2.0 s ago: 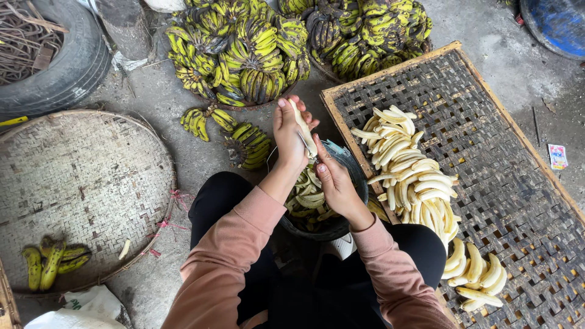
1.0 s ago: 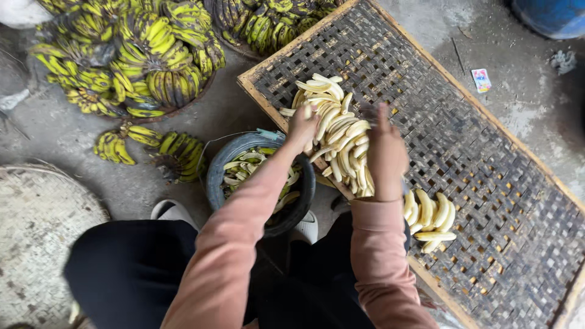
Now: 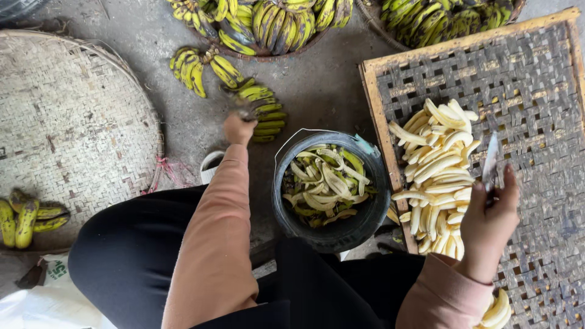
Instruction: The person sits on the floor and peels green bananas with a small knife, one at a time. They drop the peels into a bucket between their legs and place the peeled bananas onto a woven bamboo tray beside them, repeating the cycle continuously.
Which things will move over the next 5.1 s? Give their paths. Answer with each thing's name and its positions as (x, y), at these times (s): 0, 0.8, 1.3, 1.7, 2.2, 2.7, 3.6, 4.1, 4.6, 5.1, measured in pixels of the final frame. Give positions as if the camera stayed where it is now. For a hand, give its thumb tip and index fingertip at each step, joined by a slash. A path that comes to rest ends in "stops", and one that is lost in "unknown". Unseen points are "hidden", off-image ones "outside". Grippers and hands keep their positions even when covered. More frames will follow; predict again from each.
small knife: (491, 164) (384, 161) (441, 190) (397, 195) (423, 183) (353, 185) (347, 178) (457, 168) (407, 169) (409, 170)
bunch of green bananas: (259, 111) (367, 263) hidden (381, 269) (375, 267) stops
single banana: hidden hidden hidden (411, 229) (377, 181) (327, 144) (317, 142) (328, 178) (355, 166) (368, 171)
left hand: (261, 115)/(248, 106) (332, 171)/(347, 152) (406, 169)/(401, 174) (339, 167)/(362, 151) (368, 154)/(376, 154) (343, 147)/(350, 144) (346, 151)/(336, 140) (327, 188)/(333, 170) (350, 181)/(345, 166) (362, 188)/(363, 171)
right hand: (479, 189)/(508, 173) (369, 180)/(384, 153) (402, 178)/(434, 159) (397, 221)/(396, 193) (397, 181)/(399, 168) (357, 201)/(380, 167) (348, 193)/(369, 171) (460, 171)/(451, 164) (389, 162)/(392, 160) (390, 163)/(381, 163)

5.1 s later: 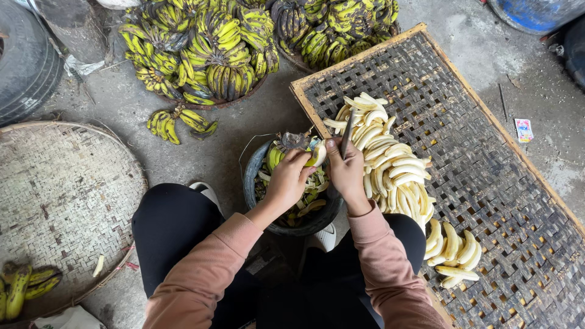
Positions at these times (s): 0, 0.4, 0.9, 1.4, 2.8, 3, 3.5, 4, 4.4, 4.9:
small knife: (345, 144) (340, 152) (321, 146) (332, 139) (323, 151) (293, 166) (292, 169) (342, 159) (377, 152) (416, 145)
single banana: (315, 154) (302, 148) (296, 140) (302, 144) (273, 137) (273, 136) (273, 135) (295, 155) (305, 164) (354, 135)
left hand: (315, 169)/(312, 157) (304, 154)/(307, 148) (307, 150)/(305, 145) (295, 139)/(300, 137) (252, 111)/(267, 109) (246, 115)/(266, 108) (245, 114)/(264, 108) (270, 126)/(287, 129) (283, 137)/(300, 138) (370, 127)/(369, 124)
right hand: (328, 143)/(323, 146) (325, 148)/(321, 146) (315, 152)/(319, 151) (313, 151)/(316, 145) (331, 167)/(331, 139) (303, 181)/(299, 151) (302, 184)/(296, 158) (305, 171)/(300, 146) (306, 167)/(302, 150) (411, 153)/(427, 132)

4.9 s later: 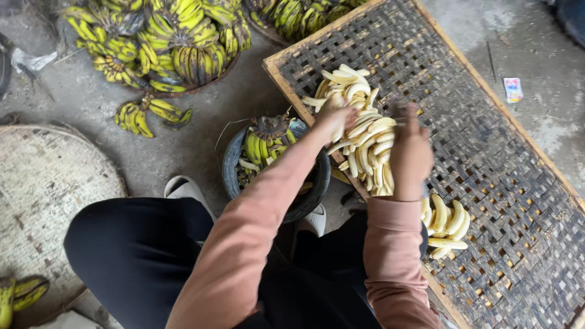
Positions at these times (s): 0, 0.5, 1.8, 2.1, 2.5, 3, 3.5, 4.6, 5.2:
small knife: (400, 117) (399, 112) (314, 126) (304, 135) (313, 146) (323, 125) (316, 133) (335, 125) (273, 144)
single banana: hidden hidden (269, 109) (263, 115) (288, 136) (289, 122) (283, 123) (267, 111) (246, 107)
left hand: (353, 102)/(352, 98) (278, 139)/(288, 132) (279, 127)/(288, 114) (275, 136)/(285, 120) (291, 148)/(297, 131) (283, 131)/(286, 117) (285, 121)/(284, 116) (275, 124)/(264, 99) (222, 87)/(230, 73)
right hand: (396, 127)/(412, 102) (398, 128)/(416, 105) (317, 139)/(315, 110) (310, 148)/(308, 125) (316, 127)/(302, 146) (300, 131)/(305, 112) (304, 124)/(300, 122) (314, 129)/(317, 116) (282, 154)/(278, 122)

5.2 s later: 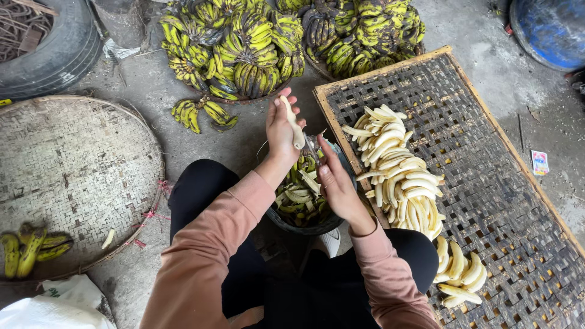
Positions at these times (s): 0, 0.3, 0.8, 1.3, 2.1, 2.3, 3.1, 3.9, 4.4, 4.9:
small knife: (314, 157) (304, 161) (310, 158) (304, 155) hidden hidden (425, 149) (396, 141) (335, 137) (347, 141)
single banana: (292, 122) (293, 124) (289, 118) (288, 122) (314, 155) (321, 150) hidden hidden hidden hidden
single banana: hidden hidden hidden hidden hidden hidden hidden (302, 127) (312, 134) (327, 124)
left hand: (278, 101)/(287, 92) (281, 95)/(288, 85) (277, 95)/(286, 85) (272, 100)/(281, 93) (302, 127)/(316, 124) (319, 125)/(335, 122) (317, 145)/(318, 143) (319, 132)/(315, 128) (315, 141)/(319, 117) (324, 130)/(329, 108)
right hand: (321, 168)/(322, 139) (312, 173)/(308, 147) (319, 172)/(308, 150) (315, 173)/(308, 151) (319, 158)/(318, 136) (332, 159)/(338, 135) (421, 163)/(446, 147) (393, 154)/(411, 137) (336, 152)/(345, 125) (350, 143)/(343, 130)

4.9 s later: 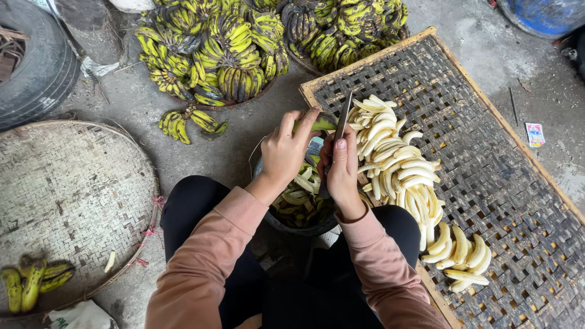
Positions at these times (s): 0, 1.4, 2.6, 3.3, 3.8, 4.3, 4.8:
small knife: (337, 139) (337, 154) (347, 151) (392, 139) (293, 158) (293, 157) (293, 142)
single banana: (315, 123) (295, 120) (327, 149) (287, 127) (276, 125) (277, 125) (297, 144)
left hand: (314, 129)/(315, 108) (301, 122)/(288, 103) (318, 144)/(321, 134) (297, 116)/(297, 107) (246, 103)/(262, 91) (249, 105)/(265, 104) (275, 111)/(291, 113)
right hand: (341, 140)/(332, 127) (322, 153)/(328, 139) (339, 141)/(339, 137) (380, 125)/(374, 126) (302, 170)/(300, 140) (302, 169)/(295, 143) (306, 160)/(303, 133)

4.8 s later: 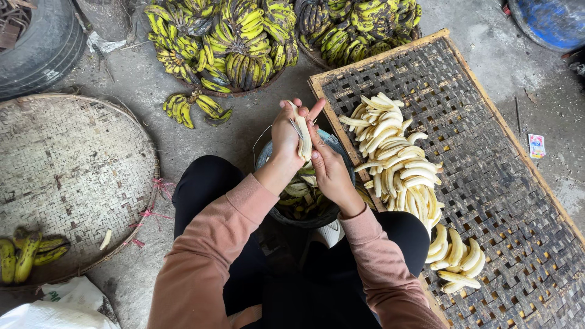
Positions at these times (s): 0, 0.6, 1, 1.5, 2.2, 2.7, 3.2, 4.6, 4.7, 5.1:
small knife: (300, 133) (376, 140) (414, 143) (418, 137) (408, 131) (400, 129) (389, 129) (331, 130) (338, 157) (335, 174)
single banana: (303, 135) (312, 144) (363, 135) hidden hidden hidden hidden hidden hidden hidden
single banana: hidden hidden hidden hidden hidden hidden hidden (297, 125) (307, 132) (278, 111)
left hand: (283, 101)/(298, 104) (299, 111)/(323, 111) (383, 129)/(381, 120) (276, 168)/(287, 168) (296, 171)/(293, 158) (282, 165)/(295, 161) (283, 166)/(294, 162) (307, 144)/(314, 130) (309, 149)/(319, 133) (278, 103)/(282, 96)
right hand: (311, 151)/(310, 124) (316, 143)/(316, 120) (410, 152)/(433, 129) (414, 149)/(443, 125) (406, 145)/(429, 124) (398, 142)/(419, 122) (388, 142)/(407, 122) (334, 144)/(325, 140) (350, 141)/(330, 143) (332, 146)/(333, 141)

